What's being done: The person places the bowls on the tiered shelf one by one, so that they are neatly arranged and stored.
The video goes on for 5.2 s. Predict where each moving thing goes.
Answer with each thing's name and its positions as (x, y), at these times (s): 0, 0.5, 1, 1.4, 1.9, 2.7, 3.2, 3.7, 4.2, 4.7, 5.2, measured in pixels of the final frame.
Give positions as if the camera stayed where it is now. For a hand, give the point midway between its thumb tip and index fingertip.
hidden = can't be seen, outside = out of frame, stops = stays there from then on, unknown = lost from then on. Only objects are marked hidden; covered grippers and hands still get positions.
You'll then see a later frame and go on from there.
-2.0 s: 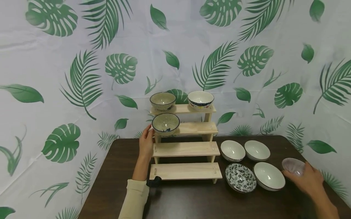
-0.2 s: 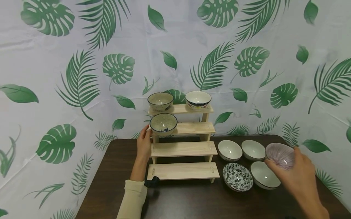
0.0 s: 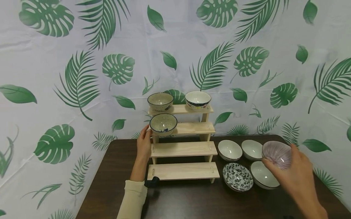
purple striped bowl: (278, 155) (270, 153) (262, 151) (253, 146) (243, 145) (232, 144) (223, 142) (217, 138) (214, 134) (210, 133) (208, 130)
right hand: (278, 151) (272, 148) (263, 146) (254, 141) (244, 140) (232, 140) (223, 139) (217, 135) (214, 131) (211, 130) (208, 126)

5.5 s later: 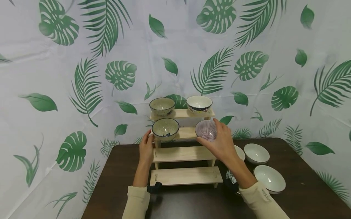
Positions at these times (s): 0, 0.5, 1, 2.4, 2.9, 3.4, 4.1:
right hand: (208, 128) (205, 126) (203, 124) (211, 131) (216, 136) (220, 140) (229, 148)

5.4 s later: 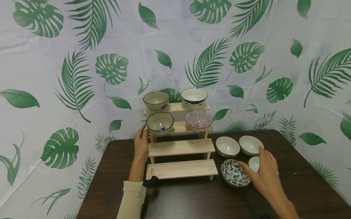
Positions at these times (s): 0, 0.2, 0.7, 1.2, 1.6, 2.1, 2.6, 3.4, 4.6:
right hand: (251, 154) (253, 156) (255, 159) (261, 163) (264, 165) (263, 166) (261, 166) (263, 164) (263, 163)

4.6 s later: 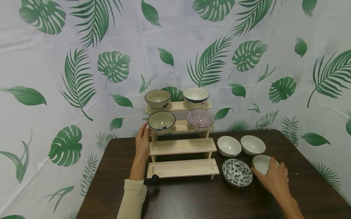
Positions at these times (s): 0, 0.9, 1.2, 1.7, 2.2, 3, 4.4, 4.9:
white bowl with dark rim: (265, 167) (267, 168) (271, 167) (268, 165) (261, 166) (254, 165) (232, 162) (226, 162)
right hand: (265, 163) (268, 164) (272, 163) (268, 163) (261, 163) (252, 162) (231, 158) (224, 159)

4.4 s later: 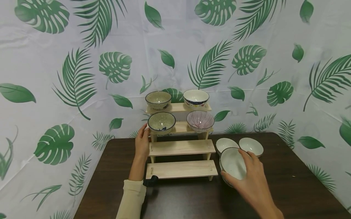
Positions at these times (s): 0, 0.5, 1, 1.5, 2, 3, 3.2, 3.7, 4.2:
white bowl with dark rim: (235, 164) (229, 164) (221, 162) (212, 162) (206, 162) (197, 161) (194, 160) (188, 158) (185, 156)
right hand: (232, 160) (225, 161) (216, 159) (207, 160) (202, 160) (193, 158) (190, 158) (184, 157) (181, 154)

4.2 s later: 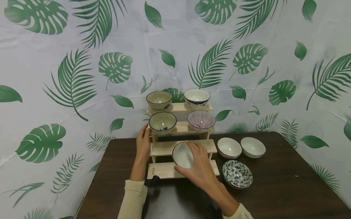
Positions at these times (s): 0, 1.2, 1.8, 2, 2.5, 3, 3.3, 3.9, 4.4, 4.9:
white bowl with dark rim: (185, 156) (176, 149) (172, 147) (171, 147) (168, 146) (167, 146) (166, 146) (163, 146) stops
right hand: (182, 154) (173, 147) (169, 146) (168, 145) (166, 145) (165, 146) (165, 146) (162, 146) (161, 146) (160, 147)

